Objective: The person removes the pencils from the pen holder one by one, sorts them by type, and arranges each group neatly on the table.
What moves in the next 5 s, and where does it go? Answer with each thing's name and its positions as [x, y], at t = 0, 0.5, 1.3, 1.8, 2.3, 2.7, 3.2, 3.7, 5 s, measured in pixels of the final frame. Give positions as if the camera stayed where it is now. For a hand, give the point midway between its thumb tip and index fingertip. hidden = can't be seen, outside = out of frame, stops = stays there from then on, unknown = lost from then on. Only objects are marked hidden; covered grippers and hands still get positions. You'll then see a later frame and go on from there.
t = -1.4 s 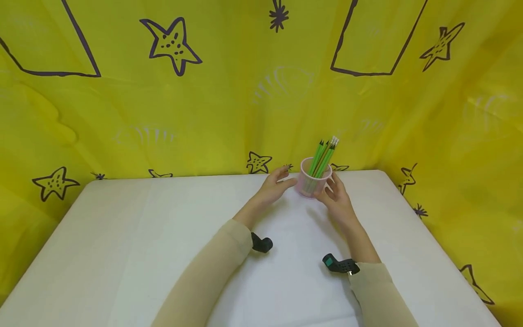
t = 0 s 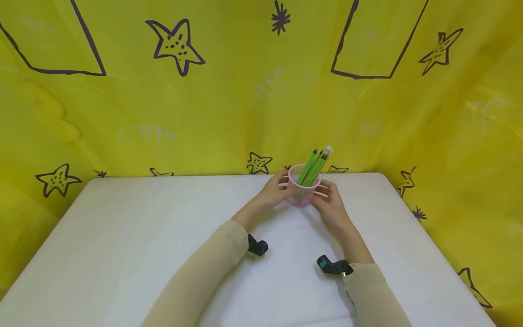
pink pen holder with pencils: [303, 185] [287, 191] [256, 206] [248, 215] [243, 224] stops
gold pencil with white eraser: hidden hidden hidden hidden hidden hidden hidden [261, 206] [301, 186]
left hand: [299, 180] [283, 186] [251, 202] [242, 213] [242, 222] stops
right hand: [317, 189] [301, 192] [272, 206] [261, 215] [259, 223] [270, 203] [264, 205] [269, 204] [307, 181]

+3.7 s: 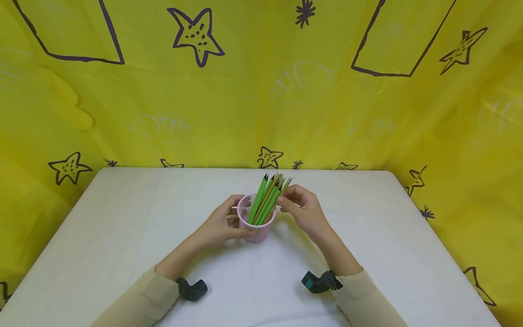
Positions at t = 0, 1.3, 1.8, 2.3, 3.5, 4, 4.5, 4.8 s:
gold pencil with white eraser: [275, 202] [319, 184] [309, 193] [301, 208] [296, 221] stops
right hand: [283, 199] [325, 179] [313, 183] [305, 193] [295, 202] [290, 193] [287, 192] [284, 184]

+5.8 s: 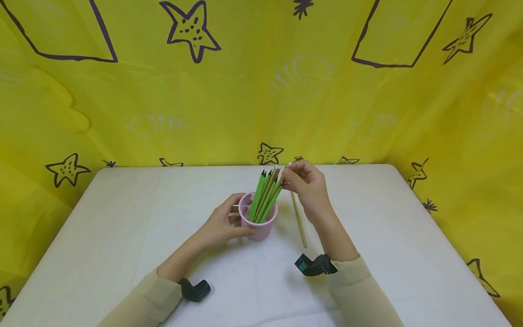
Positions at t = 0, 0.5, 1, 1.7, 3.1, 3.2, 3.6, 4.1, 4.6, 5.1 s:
gold pencil with white eraser: [275, 193] [283, 185] [297, 177] [318, 182] [314, 205] [313, 206] [312, 210] [309, 214] [301, 219] [301, 219]
right hand: [290, 172] [301, 166] [322, 156] [338, 152] [315, 176] [315, 177] [311, 182] [307, 185] [306, 186] [299, 178]

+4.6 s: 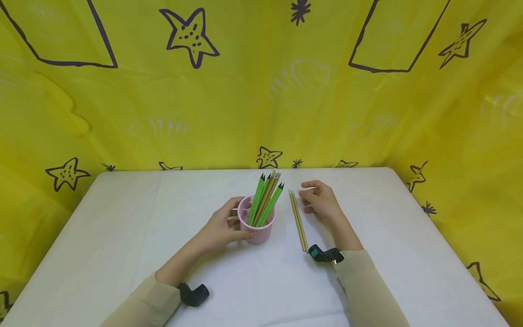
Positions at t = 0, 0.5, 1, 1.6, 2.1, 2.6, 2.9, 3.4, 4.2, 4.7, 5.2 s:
gold pencil with white eraser: hidden hidden hidden hidden [269, 202] [273, 196] [278, 192] [282, 186] [296, 174] [306, 177] [317, 178]
right hand: [305, 189] [298, 181] [282, 181] [283, 185] [287, 183] [293, 178] [298, 175] [304, 171] [322, 162] [332, 158] [341, 157]

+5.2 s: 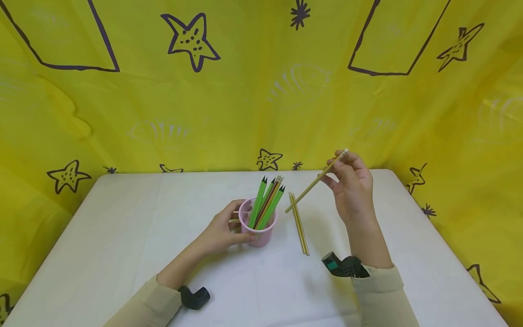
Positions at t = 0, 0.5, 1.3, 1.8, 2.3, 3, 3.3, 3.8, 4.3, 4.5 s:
gold pencil with white eraser: [317, 181] [314, 185] [317, 198] [314, 207] [310, 214] [300, 221] stops
right hand: [341, 159] [336, 162] [330, 172] [322, 180] [314, 188] [308, 186] [297, 180] [281, 185] [283, 185] [289, 180]

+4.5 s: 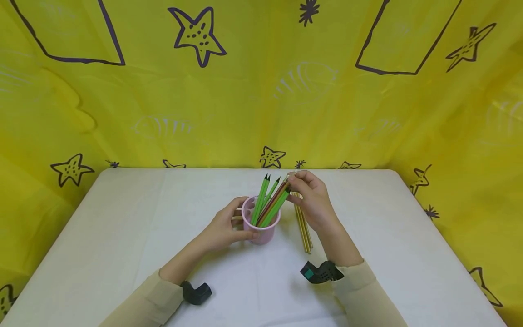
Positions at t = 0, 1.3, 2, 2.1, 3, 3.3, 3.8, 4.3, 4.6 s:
gold pencil with white eraser: [275, 196] [312, 178] [325, 178] [326, 179] [326, 188] [327, 190] [328, 195] [324, 199] [322, 202]
right hand: [293, 179] [336, 163] [352, 159] [352, 160] [345, 164] [344, 165] [341, 168] [333, 171] [329, 174]

